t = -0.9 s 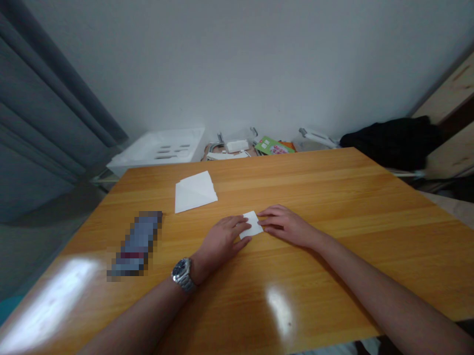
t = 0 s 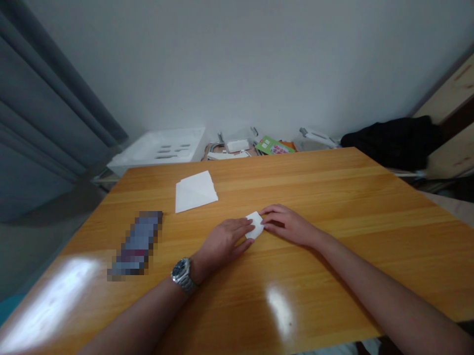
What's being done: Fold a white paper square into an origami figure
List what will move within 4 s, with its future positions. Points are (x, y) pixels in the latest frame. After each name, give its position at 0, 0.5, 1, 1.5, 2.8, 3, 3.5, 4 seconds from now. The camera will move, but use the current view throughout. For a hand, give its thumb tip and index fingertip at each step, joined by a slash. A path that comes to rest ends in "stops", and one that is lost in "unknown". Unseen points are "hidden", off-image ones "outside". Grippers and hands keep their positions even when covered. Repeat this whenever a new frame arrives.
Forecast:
left hand: (251, 241)/(255, 229) (254, 251)/(261, 234) (256, 253)/(264, 233) (256, 258)/(264, 237) (256, 256)/(263, 237) (258, 258)/(265, 238) (257, 261)/(265, 242) (256, 258)/(265, 242)

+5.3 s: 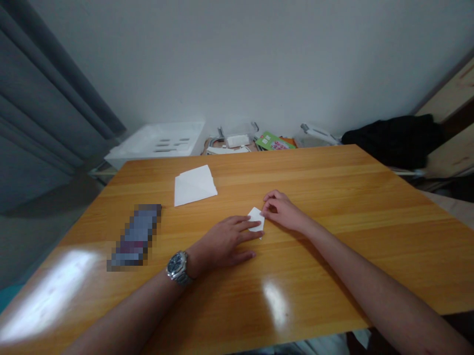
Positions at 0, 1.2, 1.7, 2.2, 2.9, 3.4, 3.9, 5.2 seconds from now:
right hand: (262, 212)/(265, 214) (265, 210)/(267, 211) (264, 212)/(267, 212) (263, 213)/(268, 212) (265, 209)/(267, 211) (260, 226)/(268, 214) (266, 211)/(273, 210) (262, 218)/(257, 212)

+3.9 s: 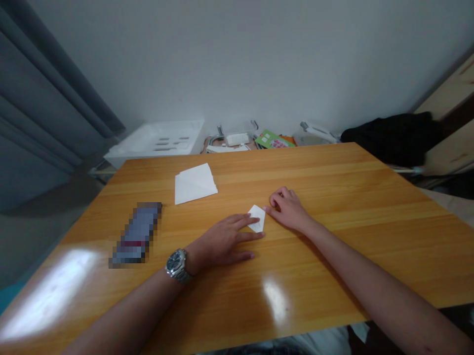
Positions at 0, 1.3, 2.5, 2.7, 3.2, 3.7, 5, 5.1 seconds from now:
small folded white origami paper: (256, 219) (254, 216) (249, 217) (249, 216) (248, 215) (246, 217) (251, 220) (252, 220)
left hand: (254, 258)/(265, 237) (255, 252)/(266, 229) (246, 225)/(245, 218) (246, 223)/(244, 219) (244, 218)/(243, 217) (244, 218)/(244, 216) (254, 239)/(256, 224) (253, 238)/(255, 221)
right hand: (266, 208)/(273, 207) (263, 216)/(258, 210) (259, 226)/(252, 220) (257, 225)/(252, 221) (256, 222)/(249, 219) (256, 221)/(251, 222) (263, 217)/(255, 212) (263, 216)/(255, 212)

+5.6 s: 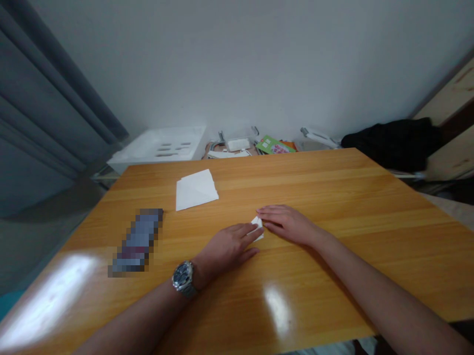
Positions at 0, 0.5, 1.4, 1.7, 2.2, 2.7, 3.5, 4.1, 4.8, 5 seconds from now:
right hand: (265, 225)/(256, 219) (267, 226)/(256, 218) (272, 233)/(259, 218) (271, 230)/(259, 218) (270, 229)/(259, 215) (270, 230)/(260, 215) (270, 225)/(260, 211) (270, 232)/(259, 217) (264, 219)/(264, 220) (263, 219)/(264, 220)

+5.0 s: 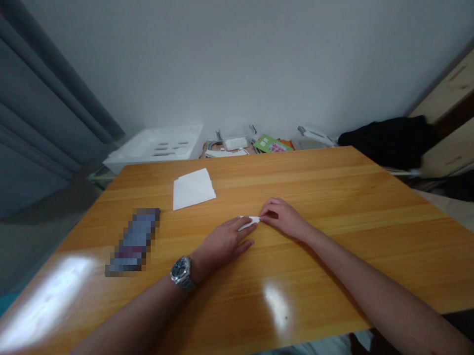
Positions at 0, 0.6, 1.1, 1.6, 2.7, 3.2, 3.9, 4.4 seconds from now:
small folded white origami paper: (249, 222) (249, 221) (250, 220) (248, 220) (246, 217) (244, 214) stops
left hand: (252, 242)/(258, 225) (251, 236)/(259, 225) (251, 243)/(259, 225) (250, 243)/(258, 223) (248, 241)/(253, 220) (245, 236)/(251, 217) (236, 234)/(239, 223) (244, 237)/(247, 221)
right hand: (260, 218)/(261, 219) (259, 217)/(264, 216) (263, 214)/(262, 214) (264, 226)/(257, 222) (264, 226)/(256, 217) (258, 239)/(249, 213) (258, 240)/(250, 212) (256, 236)/(249, 212)

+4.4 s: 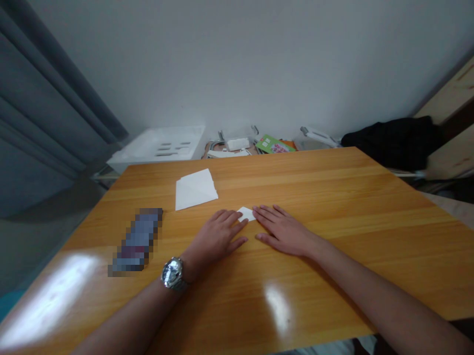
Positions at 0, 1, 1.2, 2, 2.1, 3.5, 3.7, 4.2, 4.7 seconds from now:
small folded white origami paper: (247, 214) (249, 219) (251, 220) (254, 221) (254, 221) (249, 226) (248, 229) (249, 232) (252, 232)
left hand: (246, 238)/(249, 222) (245, 238)/(251, 221) (247, 239)/(253, 222) (249, 239)/(256, 223) (249, 238)/(255, 223) (250, 225)/(249, 222) stops
right hand: (259, 237)/(252, 213) (260, 234)/(251, 226) (262, 222)/(255, 219) (259, 221)/(259, 213) (259, 221)/(260, 213) (255, 225)/(259, 219) (253, 224)/(257, 222) (254, 225)/(255, 225) (257, 222)/(259, 222)

